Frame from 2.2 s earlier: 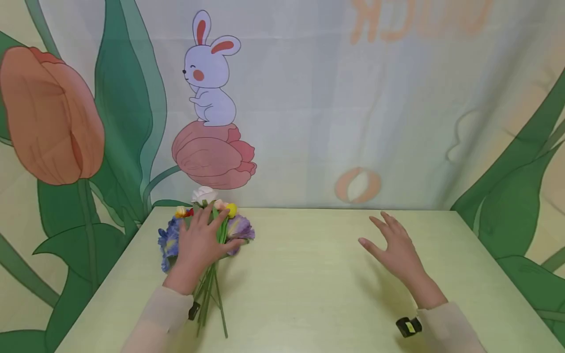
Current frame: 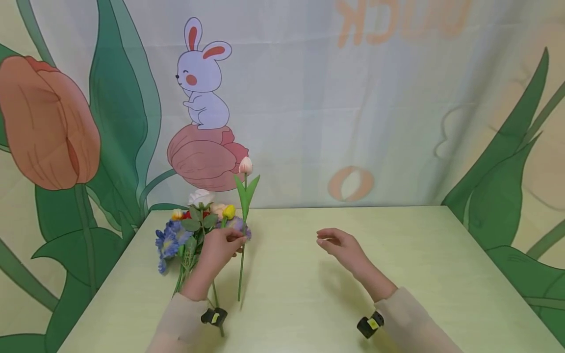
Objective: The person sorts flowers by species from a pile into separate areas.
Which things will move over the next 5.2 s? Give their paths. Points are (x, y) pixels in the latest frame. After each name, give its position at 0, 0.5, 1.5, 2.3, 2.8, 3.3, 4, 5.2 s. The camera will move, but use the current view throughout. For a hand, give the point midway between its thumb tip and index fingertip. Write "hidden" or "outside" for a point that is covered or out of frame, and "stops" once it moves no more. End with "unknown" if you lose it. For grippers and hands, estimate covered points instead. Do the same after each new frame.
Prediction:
pink tulip: (244, 224) (268, 214) (289, 209) (325, 216) (385, 229) (424, 250) (435, 270) hidden
white rose: (204, 232) (204, 232) (204, 232) (204, 232) (204, 232) (204, 232) (209, 247) (207, 246)
left hand: (249, 235) (271, 228) (291, 222) (259, 226) (220, 244) (212, 250) stops
right hand: (315, 232) (302, 232) (290, 232) (326, 234) (381, 243) (420, 261) (428, 279) unknown

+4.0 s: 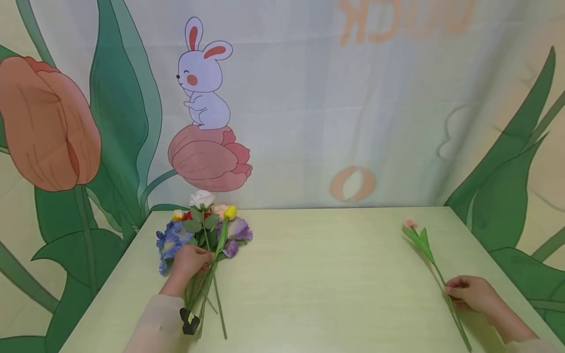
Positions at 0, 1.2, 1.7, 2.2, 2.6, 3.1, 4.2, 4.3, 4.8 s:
white rose: (209, 251) (207, 250) (207, 244) (211, 236) (226, 231) (251, 229) (289, 234) stops
left hand: (218, 250) (214, 252) (214, 245) (219, 237) (232, 230) (256, 227) (292, 231) stops

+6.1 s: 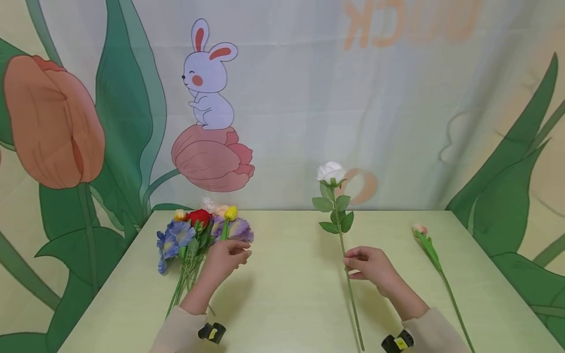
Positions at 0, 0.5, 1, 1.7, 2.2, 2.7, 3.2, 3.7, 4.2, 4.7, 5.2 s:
white rose: (343, 247) (367, 267) (375, 277) (375, 278) (373, 279) (371, 278) (370, 278) stops
yellow tulip: (223, 236) (223, 236) (223, 236) (223, 236) (215, 258) (211, 260) (213, 250) (225, 235) (251, 222) (280, 218) (291, 218)
left hand: (253, 244) (219, 254) (215, 257) (219, 265) (218, 268) (214, 269) (221, 253) (234, 241) (257, 234) (282, 232) (289, 232)
right hand: (340, 253) (363, 270) (372, 281) (373, 284) (372, 285) (371, 285) (370, 284) (363, 262) (327, 245) (300, 239) (291, 245)

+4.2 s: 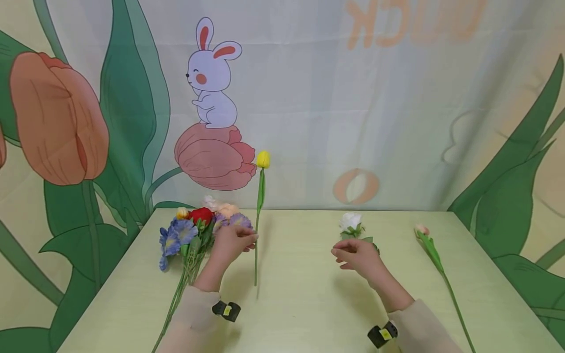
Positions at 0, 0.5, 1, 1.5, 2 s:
yellow tulip: (258, 219) (284, 216) (293, 217) (296, 215) (326, 215)
left hand: (259, 232) (284, 231) (291, 232) (295, 231) (277, 239)
right hand: (329, 244) (302, 239) (293, 244) (296, 243) (328, 242)

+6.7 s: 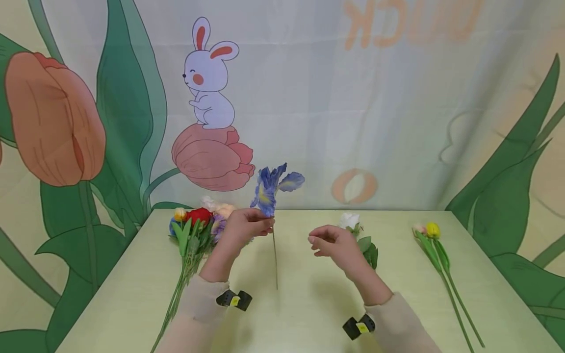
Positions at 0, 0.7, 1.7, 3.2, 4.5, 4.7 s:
blue iris: (271, 203) (285, 206) (286, 234) (284, 249) stops
white tulip: (185, 257) (185, 257) (185, 257) (184, 263) (189, 232) (206, 221)
left hand: (274, 218) (285, 221) (234, 239) (188, 268) (198, 242) (214, 236)
right hand: (308, 233) (288, 239) (288, 261) (288, 274) (303, 250) (298, 249)

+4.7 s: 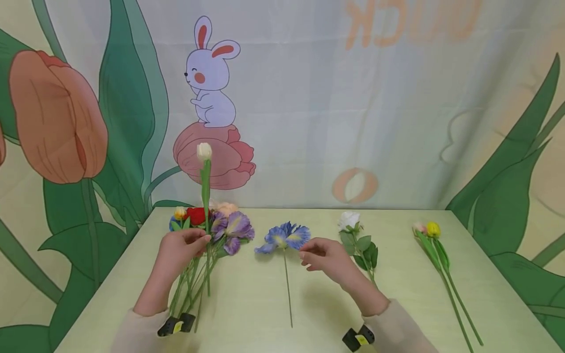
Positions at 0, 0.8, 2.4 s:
white tulip: (207, 219) (265, 208) (341, 210)
left hand: (215, 234) (269, 229) (240, 234)
right hand: (298, 247) (279, 243) (343, 241)

